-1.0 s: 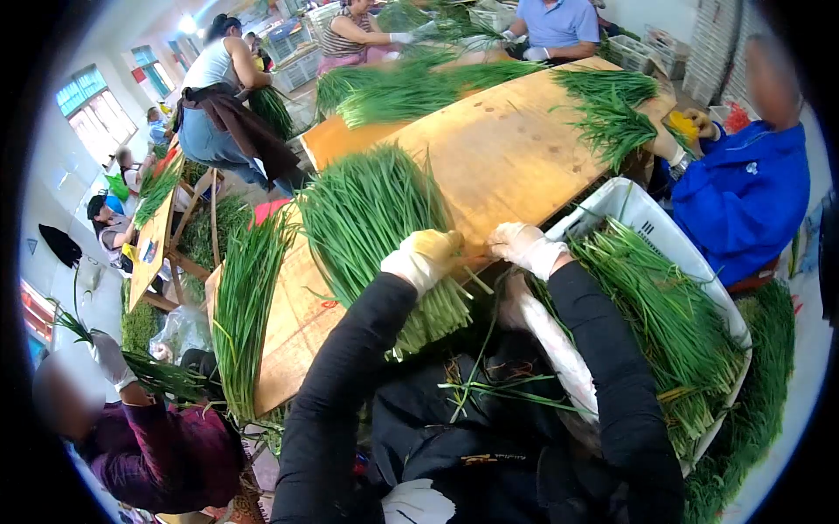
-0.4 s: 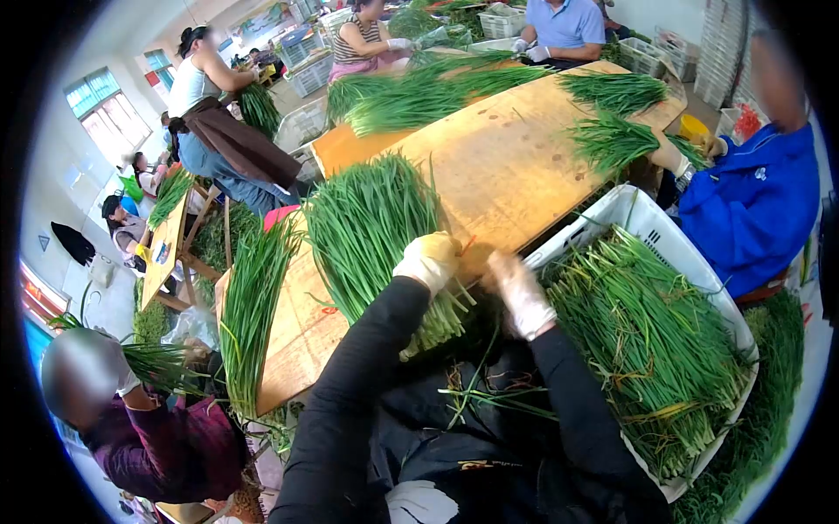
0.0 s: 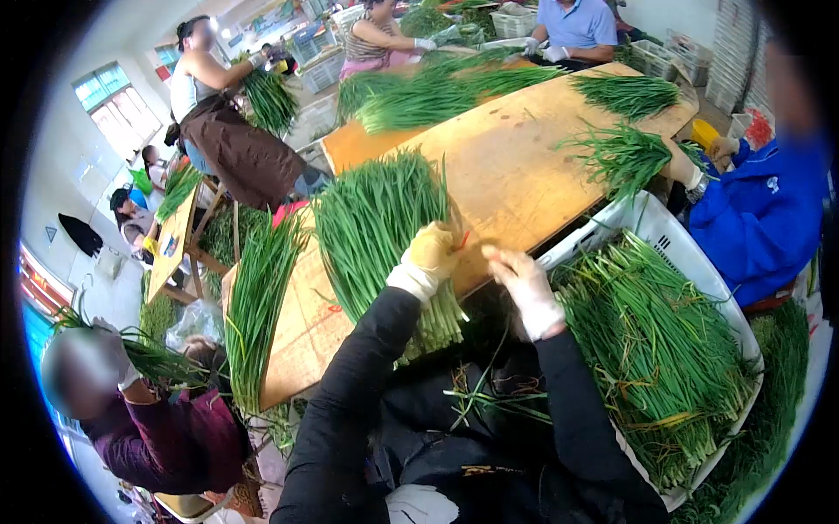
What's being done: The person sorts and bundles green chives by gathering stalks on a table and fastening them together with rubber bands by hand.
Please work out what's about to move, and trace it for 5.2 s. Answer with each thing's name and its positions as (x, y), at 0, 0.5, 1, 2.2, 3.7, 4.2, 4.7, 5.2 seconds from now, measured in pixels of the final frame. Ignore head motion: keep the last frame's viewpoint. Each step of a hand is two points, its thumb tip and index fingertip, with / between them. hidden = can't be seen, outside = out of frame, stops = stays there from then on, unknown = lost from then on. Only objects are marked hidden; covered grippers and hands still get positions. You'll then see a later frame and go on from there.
large bunch of green chives: (385, 246) (385, 246) (385, 246) (367, 283) (368, 313) stops
red plastic tie: (463, 240) (458, 244) (443, 238) (371, 320) (327, 322) stops
left hand: (460, 255)/(456, 248) (387, 232)/(381, 212) (327, 319)/(323, 314) (317, 300)/(319, 303) (325, 324)/(333, 321) (323, 325)/(330, 317) (335, 321)/(338, 319) (335, 320)/(338, 319)
right hand: (487, 272)/(484, 258) (448, 254)/(448, 257) (449, 245)/(457, 255) (365, 333)/(361, 332) (328, 328)/(337, 320) stops

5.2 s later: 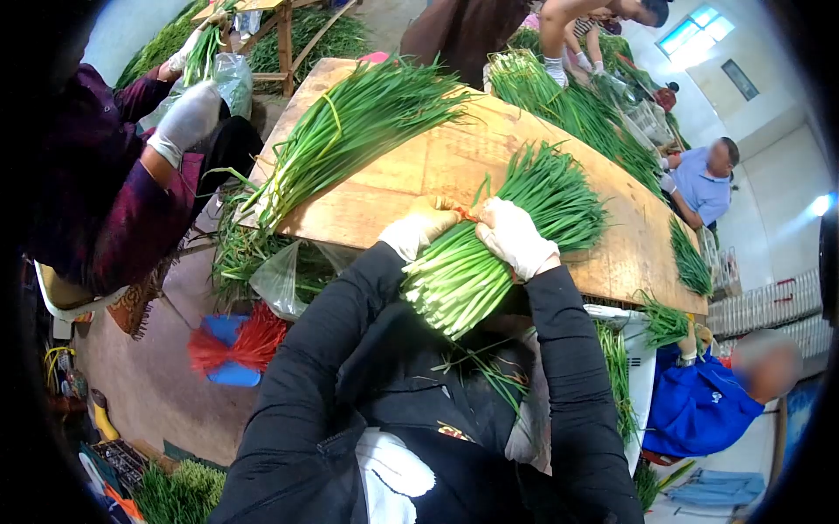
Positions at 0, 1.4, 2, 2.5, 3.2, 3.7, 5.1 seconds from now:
large bunch of green chives: (502, 238) (503, 239) (506, 238) (504, 237) (532, 231) (549, 233) (536, 229)
red plastic tie: (467, 214) (464, 213) (472, 216) (476, 217) (515, 239) (511, 231) hidden
left hand: (464, 216)/(465, 218) (461, 210)/(466, 212) (467, 220)/(468, 215) (471, 218)/(479, 211) (521, 215)/(530, 214) (514, 220)/(533, 219) (481, 266)/(492, 192)
right hand: (476, 227)/(483, 224) (476, 228)/(473, 217) (480, 236)/(474, 227) (482, 235)/(480, 232) (511, 233)/(534, 213) (519, 222)/(514, 169) (504, 221)/(509, 212)

